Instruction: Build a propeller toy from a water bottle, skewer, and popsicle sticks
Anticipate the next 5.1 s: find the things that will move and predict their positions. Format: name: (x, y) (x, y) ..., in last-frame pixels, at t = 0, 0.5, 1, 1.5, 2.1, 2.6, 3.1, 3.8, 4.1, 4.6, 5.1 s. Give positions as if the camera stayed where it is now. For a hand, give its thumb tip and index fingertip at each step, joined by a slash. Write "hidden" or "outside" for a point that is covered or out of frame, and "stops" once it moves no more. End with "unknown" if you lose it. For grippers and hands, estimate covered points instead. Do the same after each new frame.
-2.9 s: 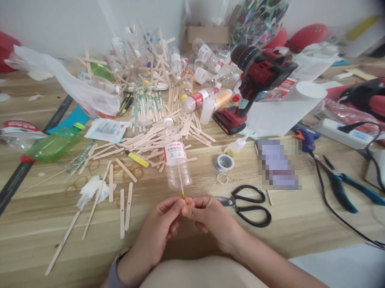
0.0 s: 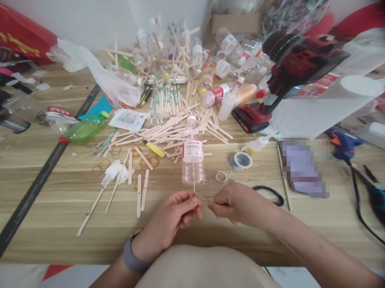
clear water bottle with skewer and propeller: (193, 154) (194, 152) (233, 156) (187, 159) (191, 154) (192, 155) (194, 150) (188, 152) (187, 152) (201, 156) (201, 154)
left hand: (202, 198)/(196, 208) (198, 196)/(197, 210) (195, 200)/(205, 199) (190, 208)/(192, 208) (182, 198)/(189, 199) (196, 208)/(194, 212) (202, 197)/(194, 204) (204, 194)/(196, 203) (202, 194)/(196, 206) (204, 200)/(197, 214) (203, 201)/(206, 211)
right hand: (213, 207)/(231, 219) (187, 209)/(200, 218) (192, 202)/(203, 213) (190, 205)/(202, 219) (195, 205)/(202, 217) (193, 210)/(196, 225) (197, 200)/(204, 217) (198, 202)/(204, 213) (203, 206)/(206, 217) (214, 200)/(224, 213) (194, 207)/(205, 219)

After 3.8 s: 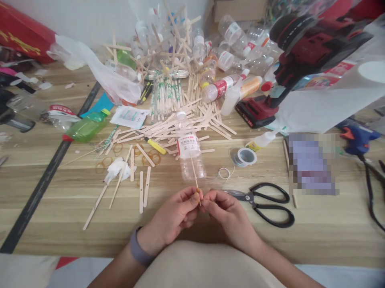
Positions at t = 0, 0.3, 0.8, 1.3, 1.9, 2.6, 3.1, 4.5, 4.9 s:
clear water bottle with skewer and propeller: (189, 149) (189, 149) (203, 152) (203, 150) (206, 147) (216, 144) (208, 147) (196, 142) (181, 149)
yellow rubber band: (199, 192) (197, 193) (202, 197) (205, 198) (204, 192) (206, 194) (202, 195) (199, 194) (193, 197)
left hand: (206, 191)/(198, 200) (204, 191)/(198, 202) (206, 197)/(199, 210) (206, 198)/(208, 208) (197, 191)/(192, 199) (190, 189)/(193, 190) (201, 195)/(202, 202) (186, 191)/(193, 199) (179, 196)/(177, 213)
right hand: (200, 199)/(207, 210) (205, 203)/(209, 214) (216, 197)/(227, 210) (196, 204)/(207, 216) (201, 196)/(209, 211) (200, 200)/(209, 216) (196, 202)/(207, 219) (199, 199)/(205, 216) (195, 203)/(200, 219)

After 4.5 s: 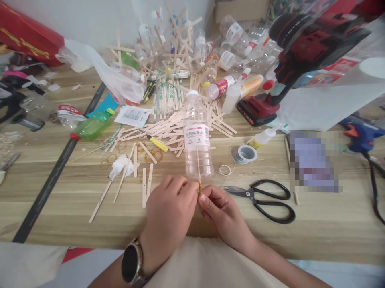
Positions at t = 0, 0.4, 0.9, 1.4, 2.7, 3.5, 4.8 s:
clear water bottle with skewer and propeller: (197, 138) (182, 145) (187, 148) (185, 145) (193, 147) stops
yellow rubber band: (200, 188) (194, 191) (192, 198) (193, 191) (198, 187) (195, 185) hidden
left hand: (187, 185)/(193, 193) (180, 191)/(178, 207) (190, 205)/(180, 212) (200, 199)/(195, 198) (204, 190)/(200, 198) (200, 188)/(199, 201) (202, 194)/(200, 205)
right hand: (199, 192)/(205, 209) (196, 196)/(201, 212) (191, 202)/(201, 219) (194, 198)/(202, 213) (200, 185)/(209, 197) (196, 183)/(195, 194) (194, 184)/(195, 200)

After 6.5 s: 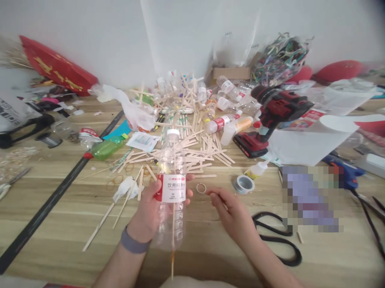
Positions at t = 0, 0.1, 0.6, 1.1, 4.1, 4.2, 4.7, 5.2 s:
yellow rubber band: (172, 257) (177, 256) hidden hidden (192, 225) (193, 227) (188, 233) (186, 241)
white plastic pull ring on string: (201, 188) (201, 188) (201, 188) (201, 188) (201, 188) (201, 188) (201, 188) (212, 193)
left hand: (163, 177)/(183, 176) (160, 180)/(181, 175) (174, 192)/(170, 170) (171, 191)/(167, 172) (158, 187)/(170, 169) (159, 186)/(172, 169) (157, 182)/(176, 170) (151, 181)/(173, 172)
right hand: (211, 195)/(205, 196) (209, 192)/(203, 193) (210, 220)/(204, 223) (202, 222)/(207, 235) unknown

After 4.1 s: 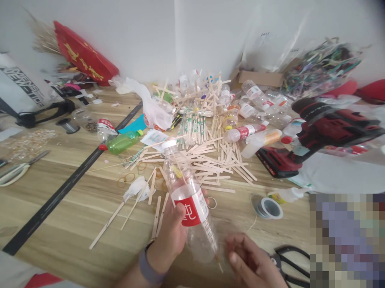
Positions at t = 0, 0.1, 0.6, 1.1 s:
yellow rubber band: (217, 258) (218, 261) (212, 267) (214, 283)
white plastic pull ring on string: (211, 202) (211, 202) (211, 202) (228, 210)
left hand: (179, 203)/(188, 179) (181, 202)/(191, 179) (178, 196)/(195, 182) (172, 195)/(195, 185)

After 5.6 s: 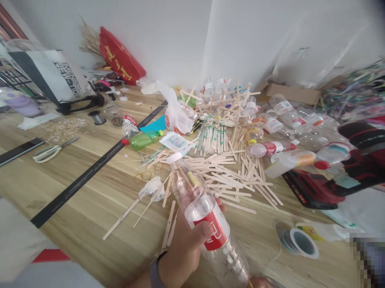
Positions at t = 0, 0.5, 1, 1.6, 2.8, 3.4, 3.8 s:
clear water bottle with skewer and propeller: (206, 219) (211, 222) (222, 221) (235, 257) (213, 260) (209, 248) (207, 200)
yellow rubber band: (250, 283) outside outside hidden hidden hidden (224, 282)
white plastic pull ring on string: hidden hidden hidden (273, 252) (264, 262) (251, 251) hidden
left hand: (208, 223)/(204, 194) (206, 229)/(208, 193) (215, 205)/(230, 203) (237, 255)/(247, 223) (210, 254)/(231, 230) (205, 243)/(226, 224) (207, 195)/(212, 184)

